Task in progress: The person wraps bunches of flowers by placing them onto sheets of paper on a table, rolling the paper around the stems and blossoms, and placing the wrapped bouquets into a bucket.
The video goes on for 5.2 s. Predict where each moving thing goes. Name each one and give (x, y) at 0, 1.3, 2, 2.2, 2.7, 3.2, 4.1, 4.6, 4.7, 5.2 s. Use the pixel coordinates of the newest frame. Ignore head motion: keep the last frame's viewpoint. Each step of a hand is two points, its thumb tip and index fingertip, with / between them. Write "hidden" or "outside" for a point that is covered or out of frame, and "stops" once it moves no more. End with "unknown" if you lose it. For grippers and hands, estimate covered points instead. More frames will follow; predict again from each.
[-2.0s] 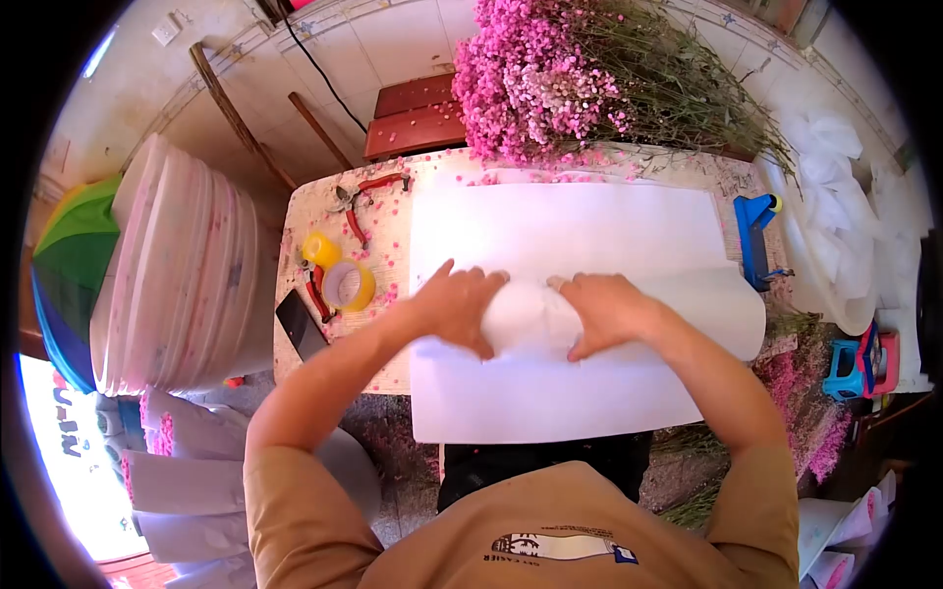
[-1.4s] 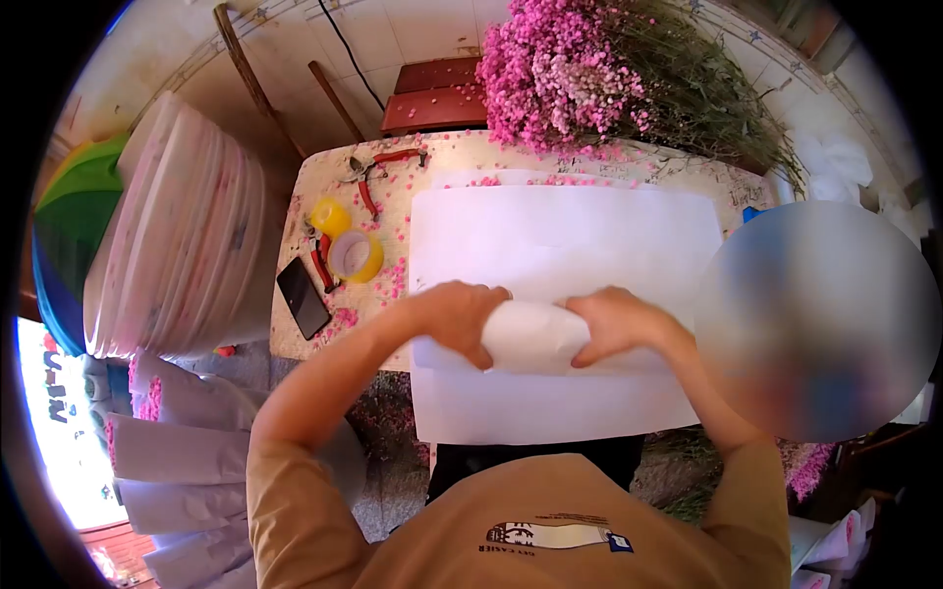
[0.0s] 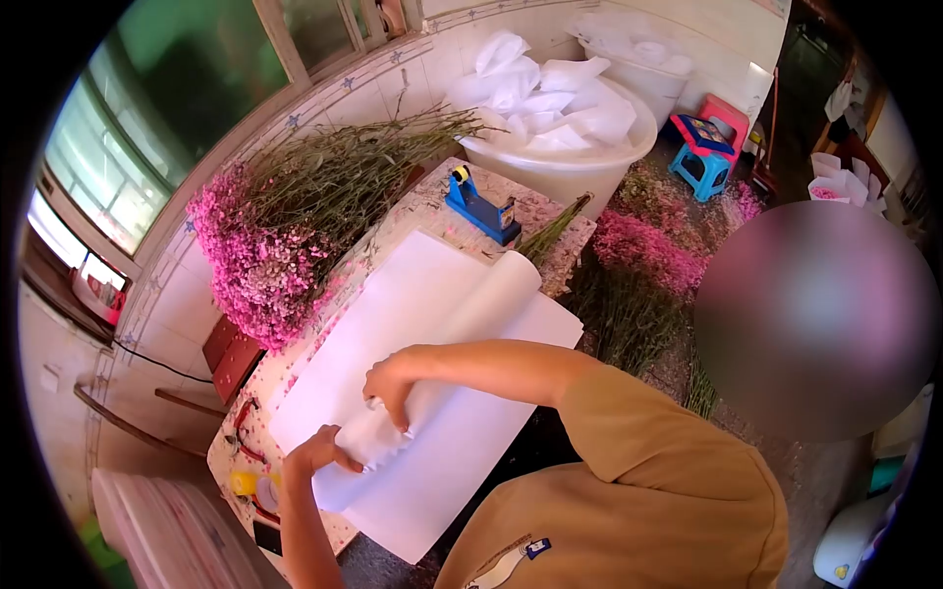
pink bouquet wrapped in white paper: (427, 383) (401, 451) (399, 451) (400, 454) (390, 454) (415, 431) (416, 434) (416, 430) (423, 425) (433, 393)
left hand: (361, 472)/(353, 439) (418, 478)/(376, 458) (415, 480)/(376, 459) (414, 481)/(373, 459) (413, 479)/(372, 457) (413, 482)/(373, 461) (413, 479)/(374, 459) (411, 477)/(372, 458) (410, 478)/(372, 457) (419, 478)/(371, 442)
right hand: (410, 428)/(376, 402) (435, 453)/(375, 415) (437, 453)/(376, 419) (434, 455)/(374, 423) (508, 402)/(478, 382) (491, 376)/(475, 361) (492, 377)/(472, 355) (497, 373)/(477, 349) (506, 371)/(486, 342) (547, 190)/(553, 190)

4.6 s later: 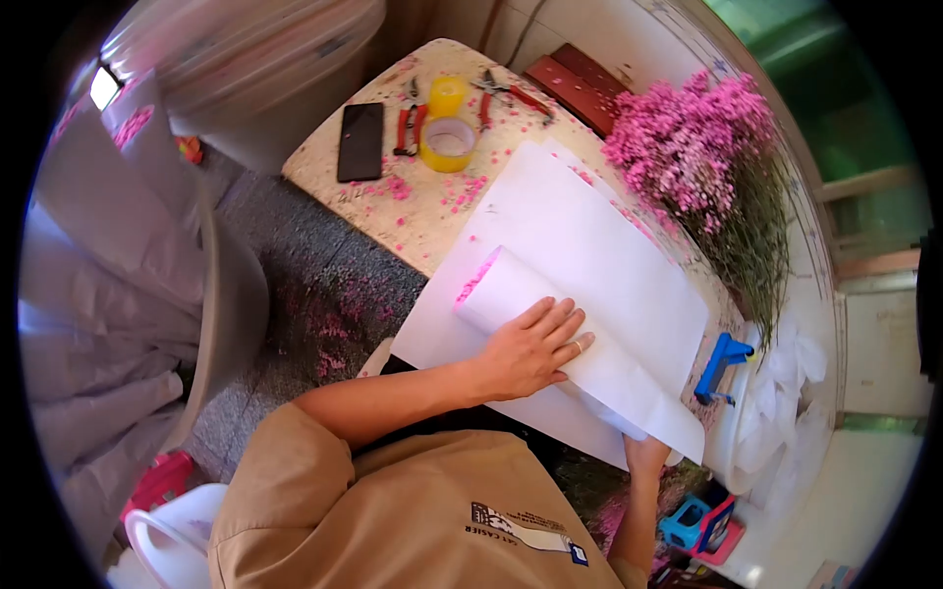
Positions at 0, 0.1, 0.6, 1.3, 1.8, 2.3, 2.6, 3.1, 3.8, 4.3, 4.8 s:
pink bouquet wrapped in white paper: (586, 356) (594, 364) (643, 387) (648, 386) (622, 369) (624, 368) (644, 388) (654, 387) (612, 358) (609, 358) (623, 369)
left hand: (565, 378)/(591, 335) (565, 377)/(592, 336) (556, 379)/(612, 335) (556, 374)/(616, 331) (552, 369)/(607, 326) (599, 344)/(603, 302) (596, 331)/(608, 305) (603, 333)/(612, 307) (497, 268)/(490, 273) (495, 263)/(492, 269) (504, 288)/(508, 249)
right hand: (628, 421)/(651, 402) (628, 427)/(653, 408) (741, 433)/(736, 435) (719, 409)/(713, 413) (648, 379)/(634, 393) (574, 386)/(590, 398) (734, 392)/(725, 398) (745, 400)/(737, 404) (659, 361)/(648, 370) (519, 322)/(550, 323) (613, 374)/(621, 320)

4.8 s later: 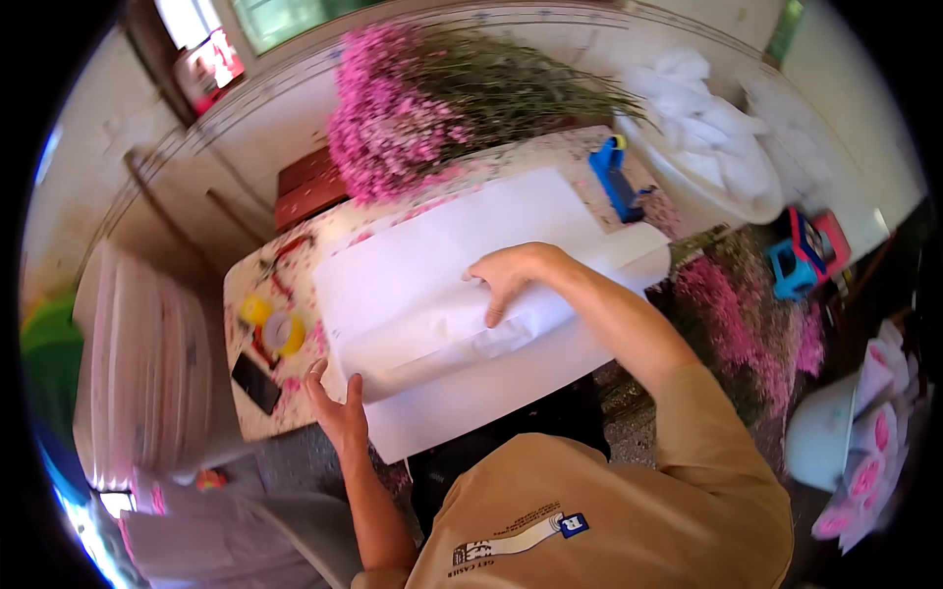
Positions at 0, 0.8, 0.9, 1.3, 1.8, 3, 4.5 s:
pink bouquet wrapped in white paper: (501, 312) (511, 278) (514, 275) (521, 285) (531, 297) (523, 291) (577, 240)
left hand: (365, 376)/(338, 359) (414, 321)/(419, 276) (420, 319)/(426, 276) (482, 296)/(492, 269) (563, 320)/(561, 266) (579, 291)/(578, 251) (652, 253)/(653, 246)
right hand: (493, 328)/(467, 286) (550, 284)/(541, 264) (566, 277)/(554, 256) (586, 280)/(579, 258) (588, 308)/(584, 258) (609, 289)/(603, 272) (658, 265)/(651, 266)

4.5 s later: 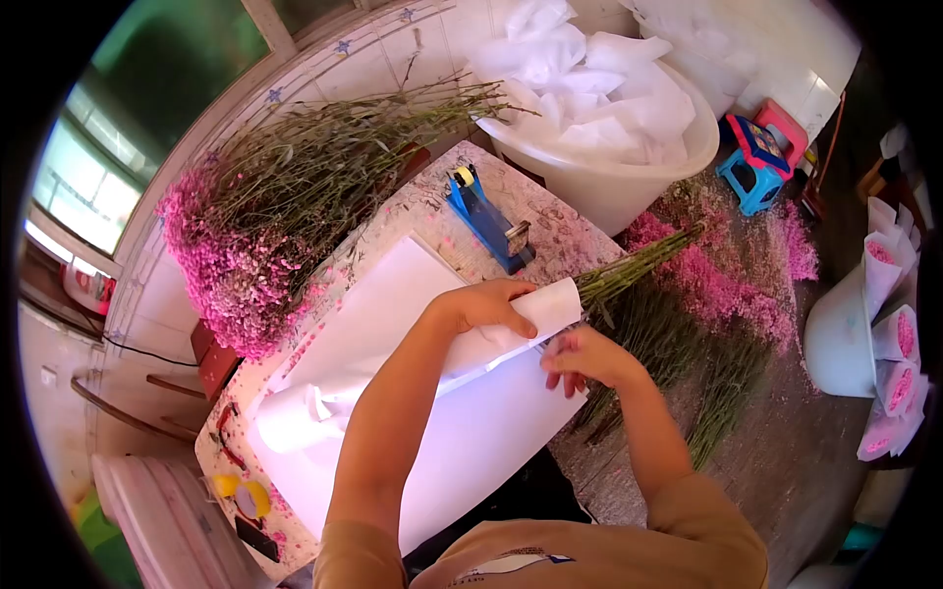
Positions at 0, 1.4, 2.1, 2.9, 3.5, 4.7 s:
pink bouquet wrapped in white paper: (435, 361) (367, 444) (453, 504) (372, 511) outside hidden
left hand: (535, 338)/(546, 309) (433, 500)/(430, 481) (460, 566)/(431, 485) (452, 551)/(387, 486) unknown
right hand: (552, 345)/(548, 341) (465, 458)/(422, 393) (487, 552)/(471, 475) (363, 552)/(342, 480) (337, 414)/(336, 388) (412, 431)/(403, 417)

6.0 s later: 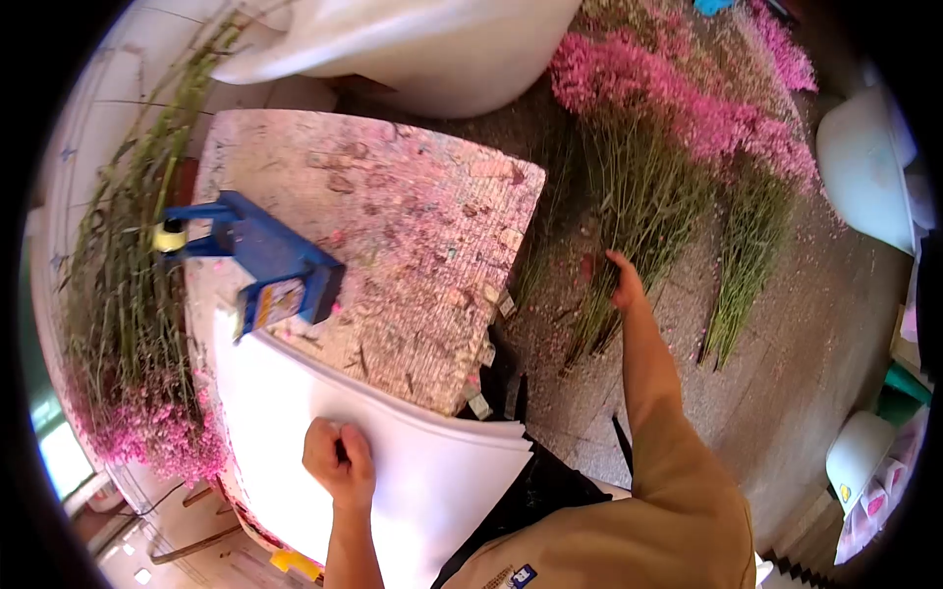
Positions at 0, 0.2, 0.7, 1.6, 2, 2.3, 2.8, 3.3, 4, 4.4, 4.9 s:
bunch of pink flowers with long green stems: (645, 184) (663, 179) hidden (323, 381) (333, 568) (339, 576) (355, 566) (339, 580) outside (348, 510) outside
left hand: (347, 426)/(348, 445) (348, 428)/(349, 449) (439, 577)/(408, 570) outside outside outside outside outside outside outside outside
right hand: (610, 248)/(600, 248) (647, 196)/(640, 200) unknown

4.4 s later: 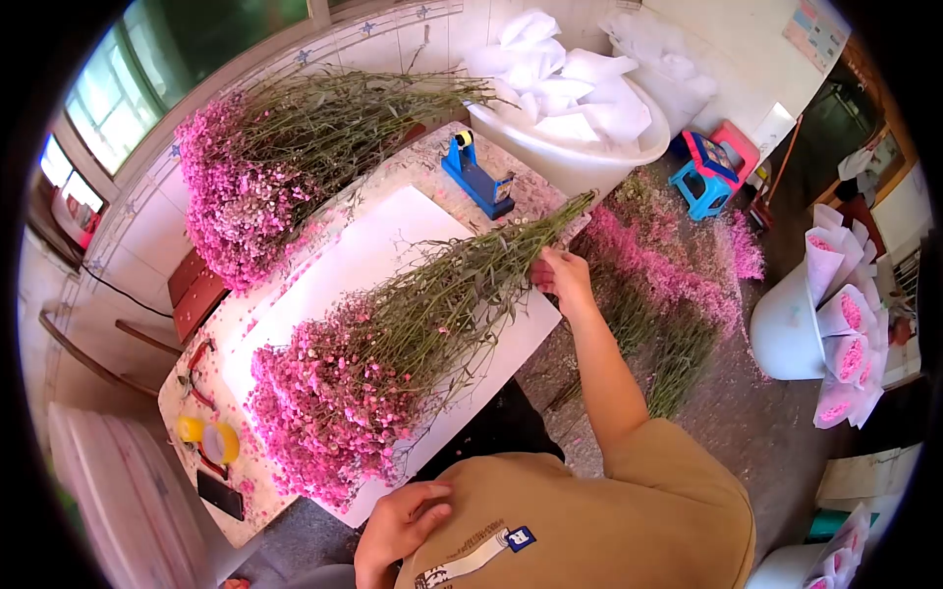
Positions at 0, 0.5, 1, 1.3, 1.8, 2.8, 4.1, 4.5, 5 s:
bunch of pink flowers with long green stems: (405, 336) (405, 337) (423, 306) (419, 300) (422, 298) (432, 299) (399, 323) (373, 352) (351, 367)
thin sprig of pink flowers: hidden hidden hidden hidden hidden hidden (441, 355) (196, 477) (146, 540)
left hand: (446, 508)/(444, 486) (536, 308)/(533, 280) (542, 273)/(528, 267) (539, 269)/(528, 265) (523, 256)/(513, 257) (565, 292)/(547, 294) (533, 290)/(542, 274) unknown
right hand: (546, 247)/(543, 254) (556, 230)/(550, 238) (584, 231)/(579, 240) (591, 213)/(590, 220) (587, 214)/(585, 212) (607, 173)/(602, 177) (584, 169)/(580, 178) (482, 297)/(498, 251) (395, 385)/(341, 348)

